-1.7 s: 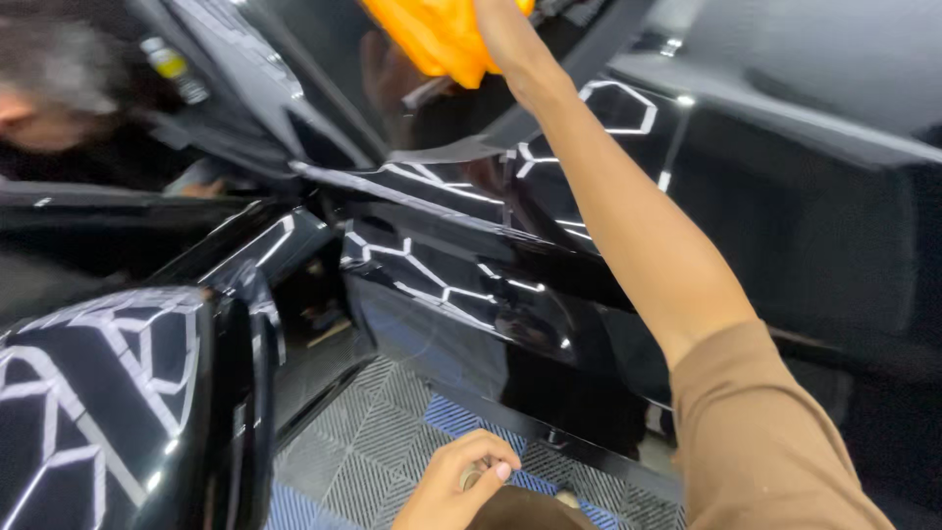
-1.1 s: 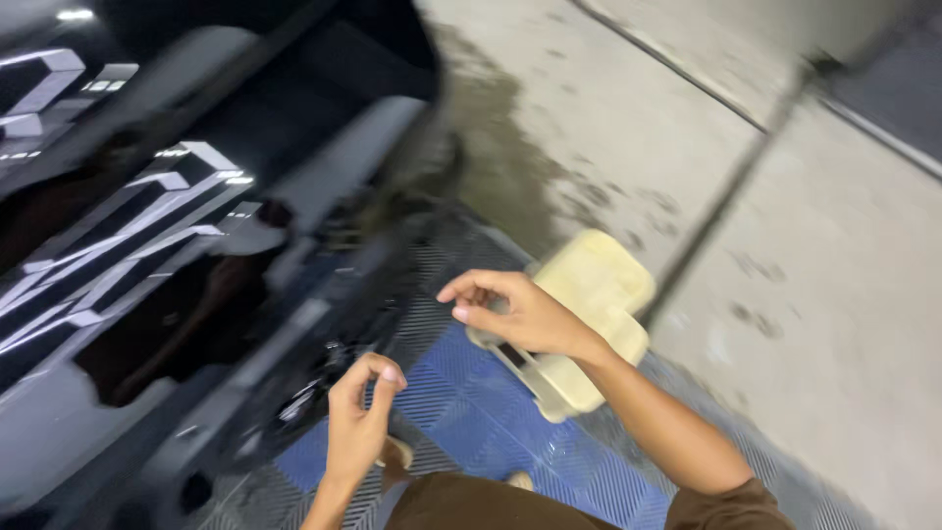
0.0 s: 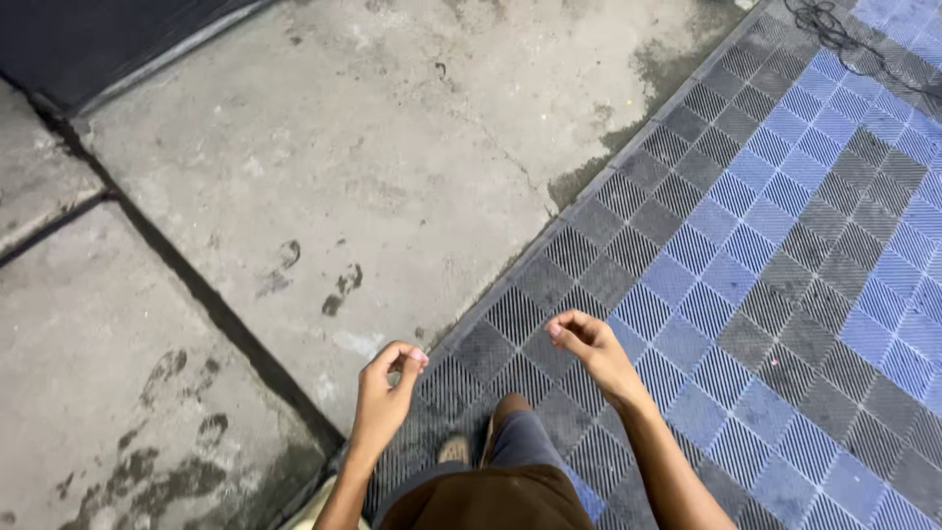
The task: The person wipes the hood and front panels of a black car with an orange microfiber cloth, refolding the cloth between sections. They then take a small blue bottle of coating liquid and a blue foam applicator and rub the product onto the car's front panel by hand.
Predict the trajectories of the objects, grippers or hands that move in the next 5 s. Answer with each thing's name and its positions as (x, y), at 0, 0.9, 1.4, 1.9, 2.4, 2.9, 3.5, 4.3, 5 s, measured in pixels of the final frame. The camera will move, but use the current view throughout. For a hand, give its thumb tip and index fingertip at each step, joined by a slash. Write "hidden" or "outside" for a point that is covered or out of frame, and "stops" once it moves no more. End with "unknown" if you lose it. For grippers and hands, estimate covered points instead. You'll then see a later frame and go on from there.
small blue bottle: hidden hidden outside outside outside outside outside outside (499, 45)
blue foam applicator block: hidden hidden outside outside outside outside outside outside (464, 29)
left hand: (417, 354)/(421, 360) outside outside outside outside outside outside outside (468, 59)/(470, 73)
right hand: (553, 329)/(546, 330) outside outside outside outside outside outside outside (457, 12)/(459, 43)

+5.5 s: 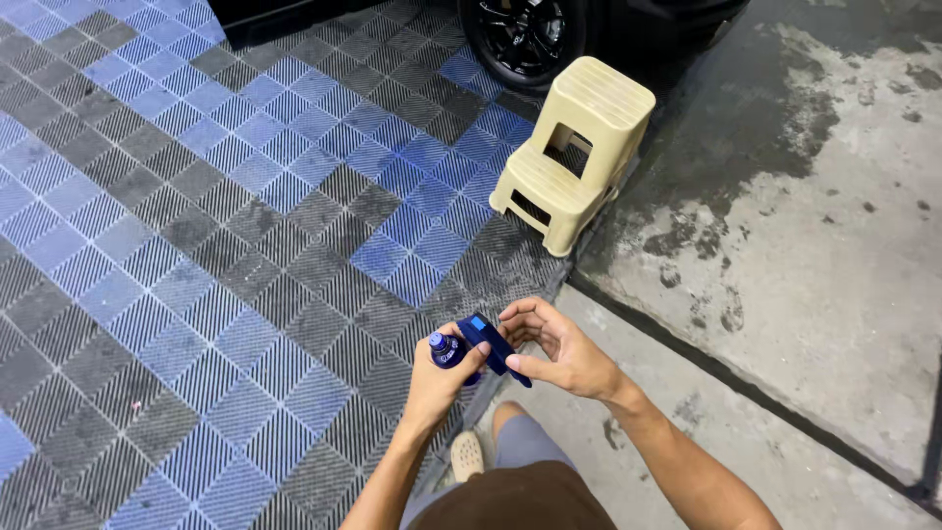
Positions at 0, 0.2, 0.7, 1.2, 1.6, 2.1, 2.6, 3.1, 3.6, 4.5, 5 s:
small blue bottle: (446, 350) (439, 242) (446, 24) outside outside outside outside outside outside outside outside
blue foam applicator block: (493, 349) (477, 233) (479, 13) outside outside outside outside outside outside outside outside
left hand: (487, 346)/(482, 346) (475, 248)/(468, 252) (477, 54)/(469, 56) outside outside outside outside outside outside outside outside
right hand: (511, 366)/(503, 320) (489, 252)/(487, 217) (482, 39)/(487, 10) outside outside outside outside outside outside outside outside

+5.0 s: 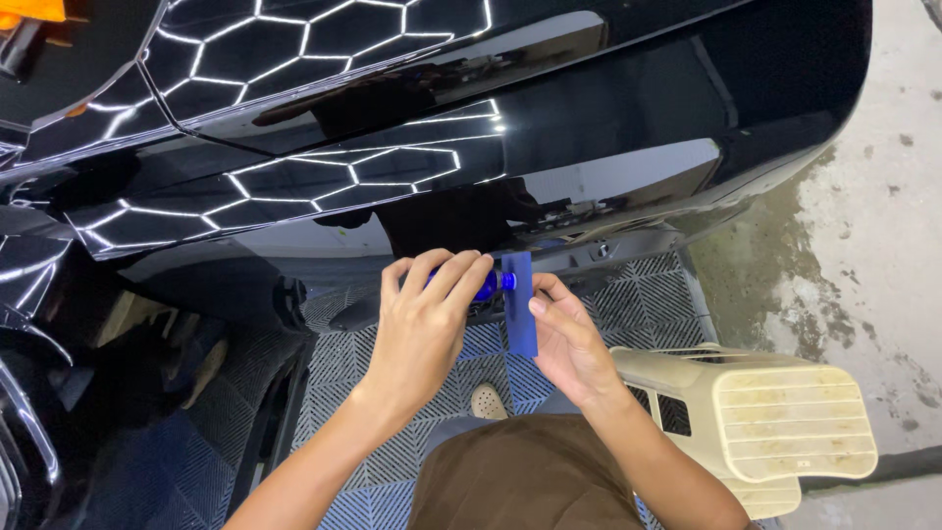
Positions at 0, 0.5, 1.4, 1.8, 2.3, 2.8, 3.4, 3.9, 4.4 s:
small blue bottle: (477, 284) (548, 282) (766, 138) (772, 99) (750, 80) (706, 94) (559, 186) (521, 208) (552, 187)
blue foam applicator block: (520, 303) (587, 265) outside outside outside outside (535, 39) (547, 125) (612, 113)
left hand: (456, 306)/(483, 257) (564, 305)/(556, 261) (793, 157)/(775, 121) (800, 113)/(775, 82) (779, 95)/(752, 62) (735, 108)/(710, 74) (587, 198)/(560, 168) (546, 219)/(521, 189) (580, 198)/(554, 167)
right hand: (537, 303)/(530, 285) (608, 264)/(593, 244) outside outside outside outside (548, 56)/(537, 43) (563, 140)/(550, 126) (632, 128)/(617, 114)

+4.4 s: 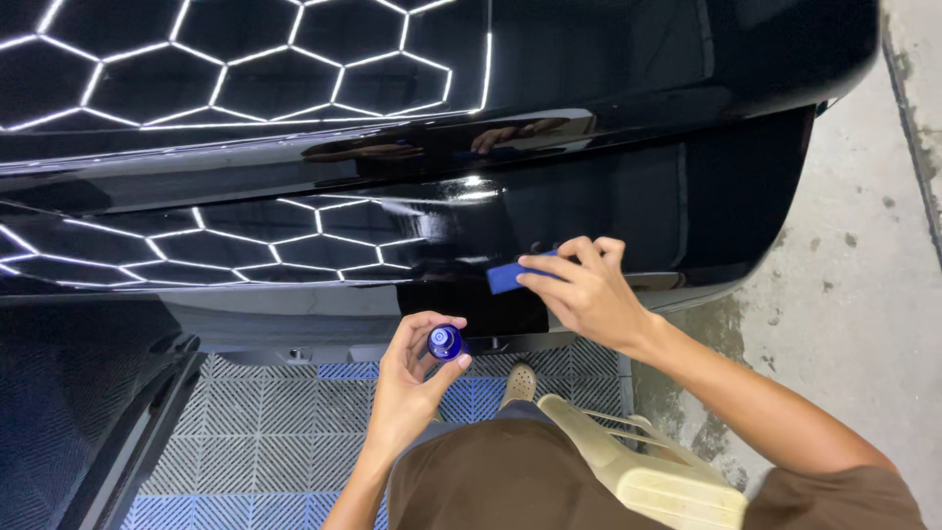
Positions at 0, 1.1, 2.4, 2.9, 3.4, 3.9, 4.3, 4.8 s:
small blue bottle: (445, 343) (564, 299) (670, 279) (678, 268) (655, 264) (648, 270) (671, 271) (667, 261)
blue foam applicator block: (521, 272) (647, 240) (753, 159) (751, 218) (800, 107) (784, 108) (747, 214) (788, 128)
left hand: (468, 359)/(451, 322) (583, 320)/(571, 280) (689, 301)/(681, 263) (694, 291)/(688, 253) (671, 287)/(662, 250) (662, 290)/(654, 255) (684, 294)/(678, 259) (682, 283)/(674, 246)
right hand: (536, 290)/(524, 276) (656, 259)/(649, 245) (761, 174)/(761, 163) (765, 234)/(759, 222) (796, 120)/(802, 108) (783, 122)/(791, 109) (744, 234)/(754, 224) (781, 139)/(793, 124)

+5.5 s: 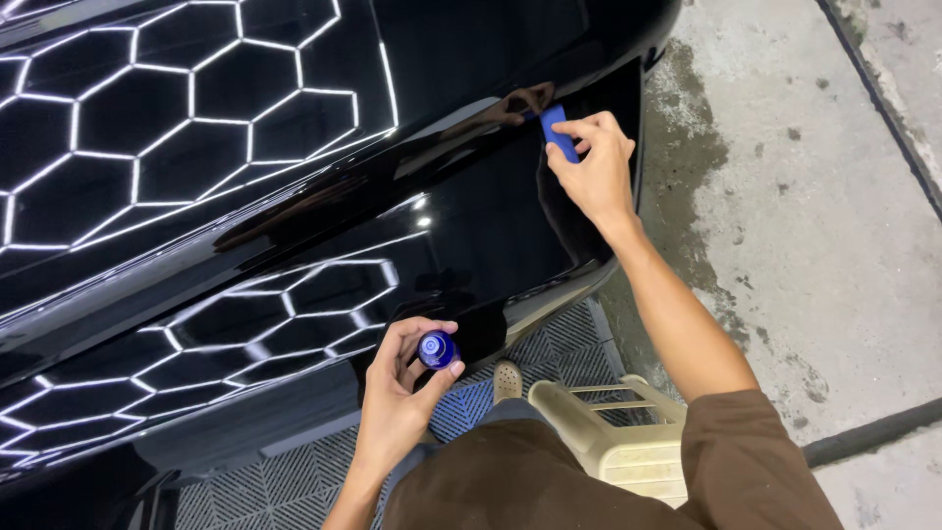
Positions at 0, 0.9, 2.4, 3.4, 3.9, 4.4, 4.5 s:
small blue bottle: (437, 350) (278, 465) (257, 480) (471, 342) (502, 323) (523, 324) (524, 329)
blue foam applicator block: (559, 135) (247, 330) (349, 347) (620, 159) (633, 88) (625, 178) (624, 205)
left hand: (459, 366)/(442, 327) (304, 480)/(278, 442) (283, 492)/(256, 453) (494, 354)/(468, 319) (525, 331)/(494, 300) (546, 337)/(520, 303) (546, 343)/(521, 307)
right hand: (549, 149)/(556, 128) (250, 349)/(243, 327) (347, 365)/(346, 351) (618, 172)/(617, 155) (638, 94)/(642, 77) (631, 195)/(636, 183) (627, 223)/(633, 209)

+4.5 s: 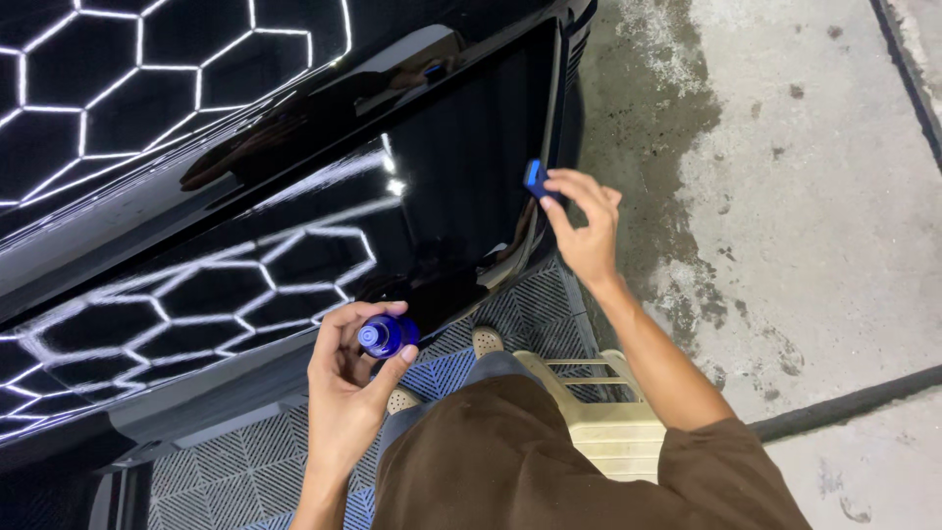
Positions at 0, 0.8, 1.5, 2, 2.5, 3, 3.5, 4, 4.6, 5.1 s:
small blue bottle: (386, 336) (234, 439) (101, 524) (119, 480) (80, 496) (102, 478) (139, 453) (125, 475) (103, 491) (88, 515)
blue foam applicator block: (539, 181) (403, 305) (158, 400) (354, 315) (99, 372) (90, 371) (322, 186) (147, 323) (433, 269) (141, 394)
left hand: (412, 351)/(384, 310) (260, 448)/(231, 415) outside/(94, 503) (149, 488)/(114, 458) (111, 499)/(72, 474) (131, 482)/(93, 458) (170, 461)/(136, 427) (156, 479)/(118, 449) (132, 498)/(97, 466) (118, 522)/(81, 493)
right hand: (543, 203)/(548, 186) (399, 315)/(399, 307) (165, 410)/(149, 401) (353, 327)/(348, 319) (131, 377)/(99, 379) (118, 381)/(87, 379) (326, 201)/(319, 179) (162, 342)/(143, 325) (430, 280)/(432, 262) (157, 406)/(136, 399)

